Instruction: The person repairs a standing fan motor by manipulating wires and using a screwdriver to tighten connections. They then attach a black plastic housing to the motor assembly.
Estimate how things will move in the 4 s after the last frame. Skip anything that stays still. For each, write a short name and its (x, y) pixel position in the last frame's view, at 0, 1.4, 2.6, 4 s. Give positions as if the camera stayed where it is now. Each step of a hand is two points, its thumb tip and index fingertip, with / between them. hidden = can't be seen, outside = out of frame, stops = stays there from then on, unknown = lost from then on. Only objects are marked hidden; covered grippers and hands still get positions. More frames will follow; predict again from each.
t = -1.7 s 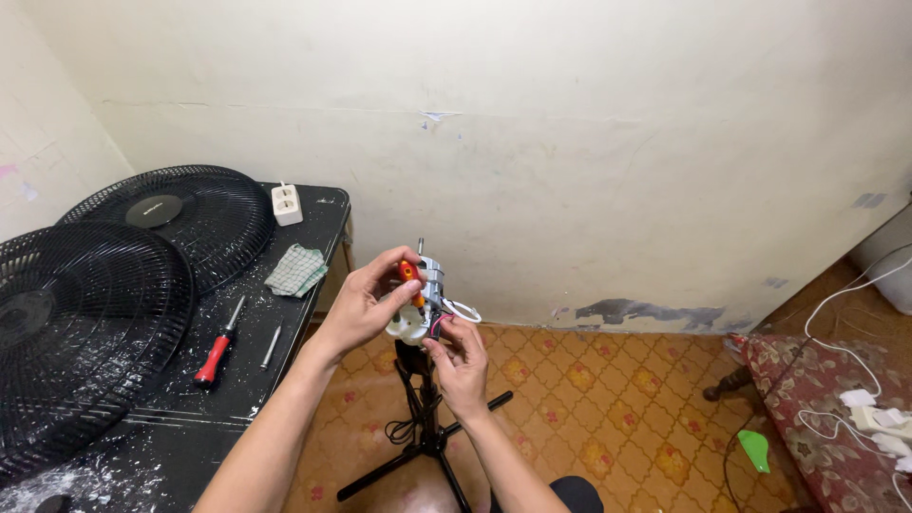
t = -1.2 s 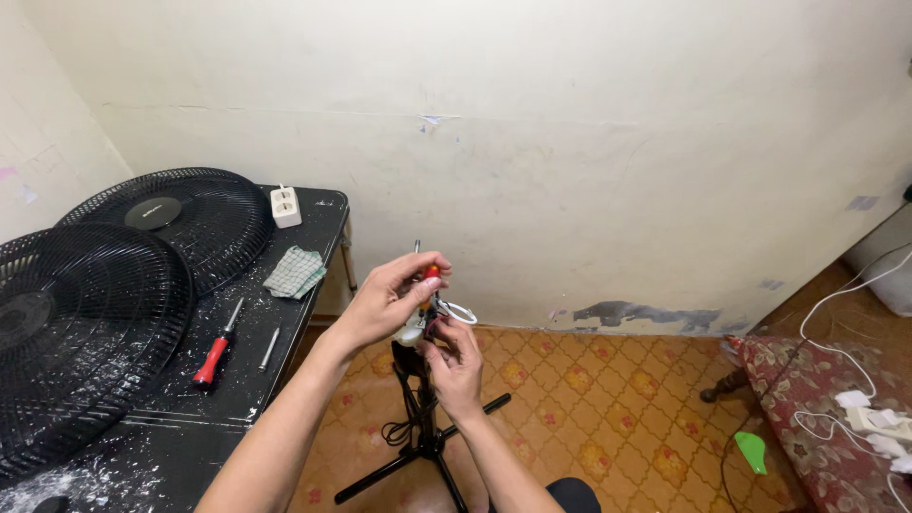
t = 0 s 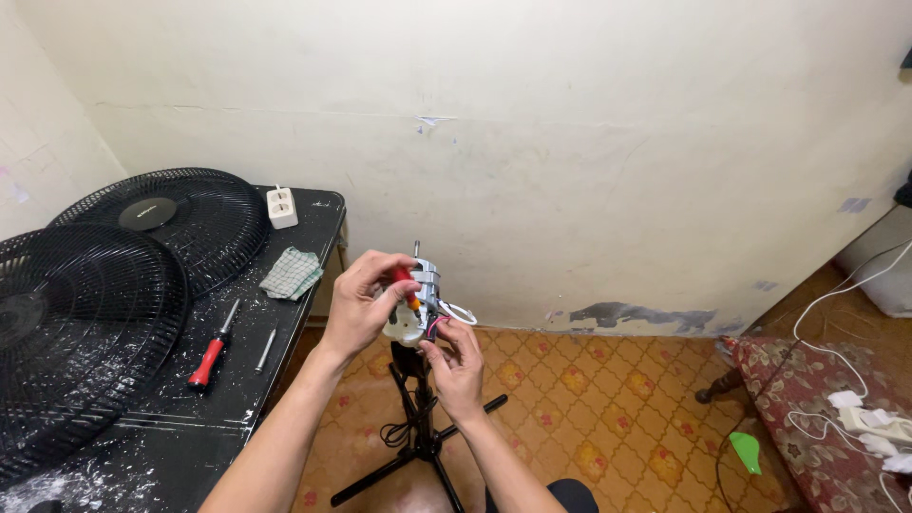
left hand: (412, 282)/(415, 258) (412, 281)/(412, 256) (411, 280)/(419, 262) (408, 232)/(419, 272)

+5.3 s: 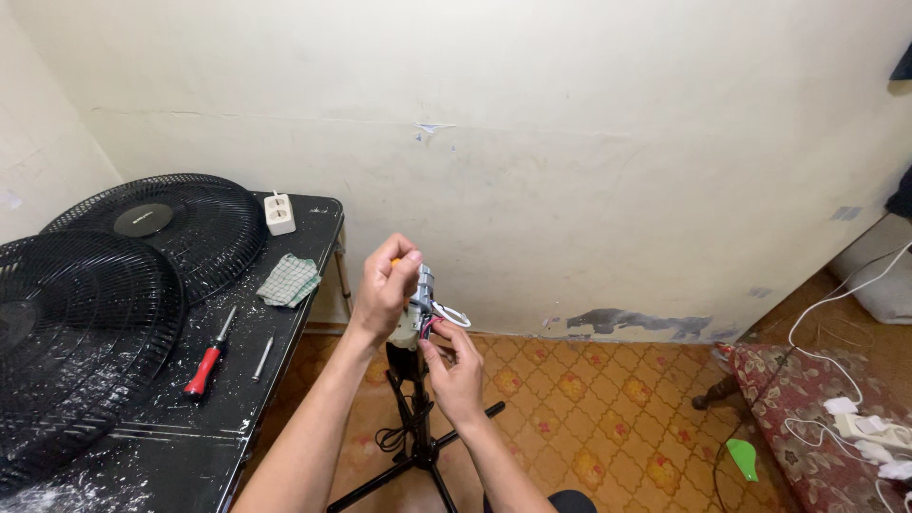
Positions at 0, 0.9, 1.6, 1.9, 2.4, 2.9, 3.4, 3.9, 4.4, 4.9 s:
small orange and red screwdriver: (400, 271) (218, 324) (227, 356) stops
standing fan with exposed motor: (419, 298) (411, 298) (408, 298) (411, 300) (412, 298) (420, 302) (411, 294) (423, 289) (425, 286) (420, 279)
left hand: (412, 256)/(409, 268) (201, 338)/(201, 338) (230, 359)/(220, 363) (238, 361)/(224, 365) (354, 348)/(340, 318) (435, 341)/(429, 321) (431, 327)/(418, 312) (427, 339)/(386, 281) (442, 316)/(391, 259) (429, 312)/(383, 264)
right hand: (425, 341)/(431, 323) (416, 360)/(430, 343) (393, 356)/(407, 332) (394, 358)/(415, 327) (394, 362)/(413, 328) (406, 372)/(412, 352) (418, 370)/(415, 347) (448, 339)/(448, 323) (443, 336)/(440, 326) (428, 346)/(439, 313)

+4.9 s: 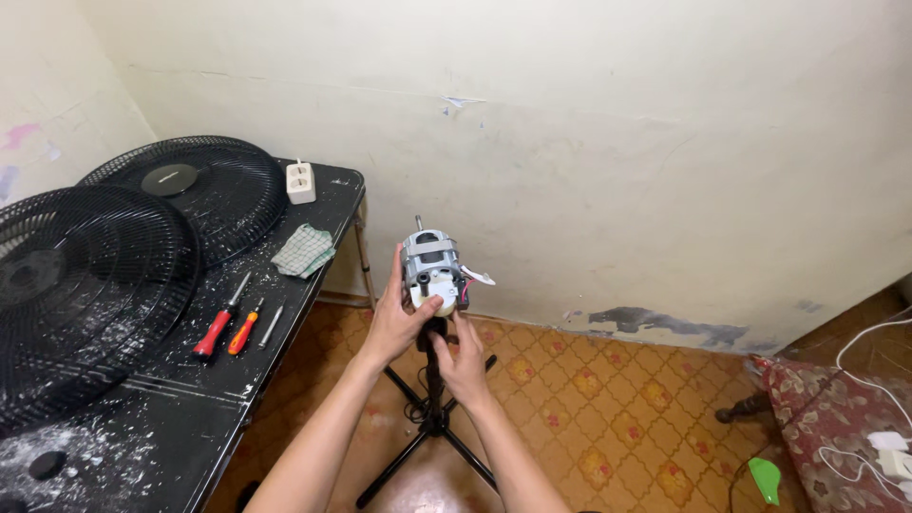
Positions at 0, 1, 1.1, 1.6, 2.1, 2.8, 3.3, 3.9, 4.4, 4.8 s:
small silver screw: hidden hidden hidden hidden hidden (285, 382) (340, 352) (368, 363) (386, 353) (369, 365)
left hand: (439, 301)/(396, 247) outside/(12, 498) outside/(3, 505) outside outside/(11, 504) (58, 489)/(66, 475) (38, 430)/(45, 413) (310, 323)/(371, 295) (336, 318)/(388, 280) (324, 324)/(375, 291)
right hand: (436, 335)/(450, 302) (195, 451)/(173, 444) (148, 469)/(126, 464) (73, 481)/(84, 455) (86, 474)/(89, 465) (290, 384)/(288, 375) (348, 359)/(344, 350) (375, 368)/(373, 359) (404, 395)/(398, 371) (387, 392)/(384, 374)

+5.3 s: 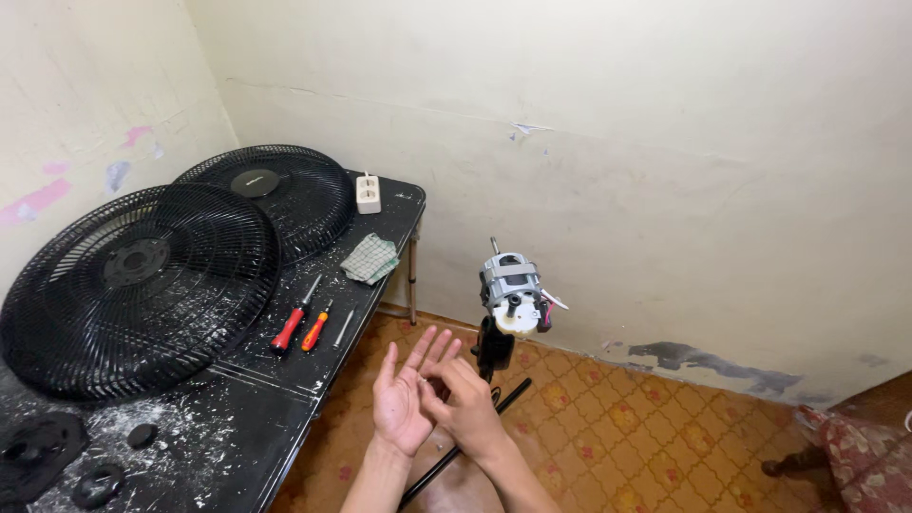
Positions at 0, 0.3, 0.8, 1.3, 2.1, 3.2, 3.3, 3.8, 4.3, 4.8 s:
small orange and red screwdriver: (316, 328) (316, 328) (316, 328) (316, 340) (478, 375) (520, 359) (520, 360) (522, 367) (546, 398) (551, 419)
small silver screw: (379, 370) (336, 364) (274, 356) (268, 362) (274, 365) hidden hidden hidden hidden hidden
left hand: (391, 347)/(433, 332) (361, 357)/(383, 350) (262, 358)/(274, 354) (259, 367)/(268, 360) (266, 370)/(274, 363) (477, 319)/(479, 318) (477, 318)/(480, 318) (477, 319)/(480, 315) (466, 344)/(467, 337) (518, 394)/(523, 385)
right hand: (423, 388)/(427, 372) (376, 354)/(381, 345) (314, 328)/(317, 322) (311, 322)/(331, 301) (476, 372)/(466, 360) (493, 361)/(505, 341) (494, 360)/(509, 340) (493, 367)/(511, 344) (525, 386)/(541, 368) (532, 398)/(521, 401)

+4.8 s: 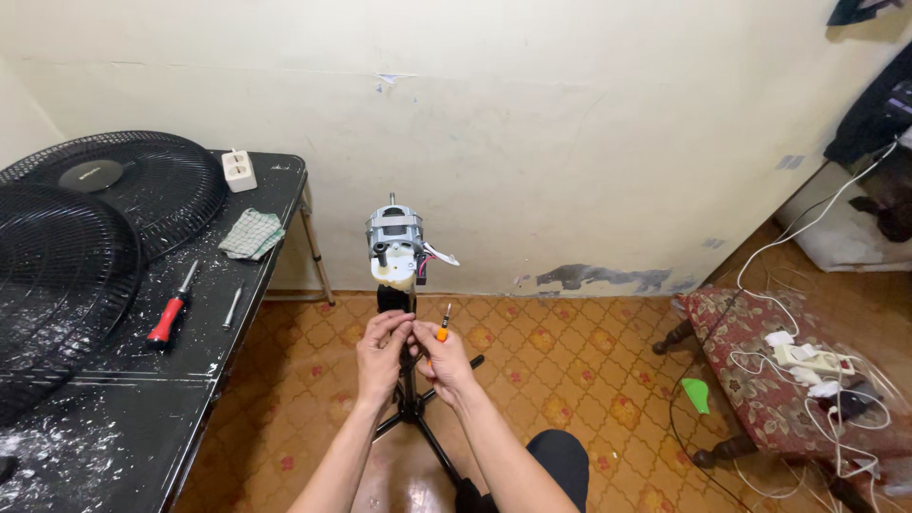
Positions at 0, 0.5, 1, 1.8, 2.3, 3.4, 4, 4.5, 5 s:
small orange and red screwdriver: (440, 339) (436, 349) (467, 340) (474, 270) (461, 270) (445, 290) (457, 282) (450, 293) (450, 289)
standing fan with exposed motor: (395, 244) (395, 244) (395, 244) (390, 246) (392, 247) (388, 230) (374, 239) stops
left hand: (406, 325)/(410, 317) (411, 331)/(416, 323) (402, 317)/(404, 310) (410, 304)/(390, 275) (412, 294)/(404, 278) (420, 303)/(389, 272) (389, 308)/(398, 296) (352, 304)/(354, 292) (376, 310)/(399, 320)
right hand: (419, 325)/(411, 331) (426, 331)/(417, 339) (455, 321)/(452, 330) (462, 251)/(446, 254) (444, 257)/(433, 265) (423, 282)/(412, 289) (435, 266)/(434, 283) (436, 267)/(428, 283) (432, 272)/(434, 290)

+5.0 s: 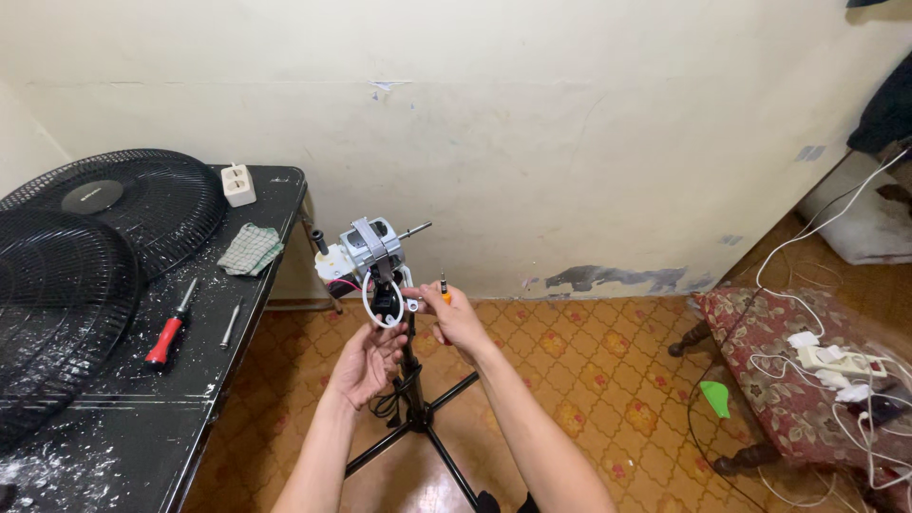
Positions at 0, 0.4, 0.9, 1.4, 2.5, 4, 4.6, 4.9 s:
small orange and red screwdriver: (445, 302) (483, 303) (455, 328) (436, 325) (433, 331) (458, 286) (454, 311) (464, 323)
standing fan with exposed motor: (362, 249) (363, 255) (384, 256) (385, 250) (385, 256) (367, 260) (383, 261) (382, 259)
left hand: (372, 324)/(396, 333) (347, 308)/(315, 268) (390, 310)/(364, 267) (393, 297)/(379, 267) (398, 319)/(388, 297) (364, 302)/(359, 292) (395, 311)/(400, 312) (395, 310)/(401, 308)
right hand: (426, 285)/(428, 303) (472, 283)/(462, 294) (442, 319)/(450, 286) (422, 312)/(421, 318) (411, 321)/(410, 317) (439, 274)/(435, 271) (433, 297)/(428, 301) (445, 304)/(440, 306)

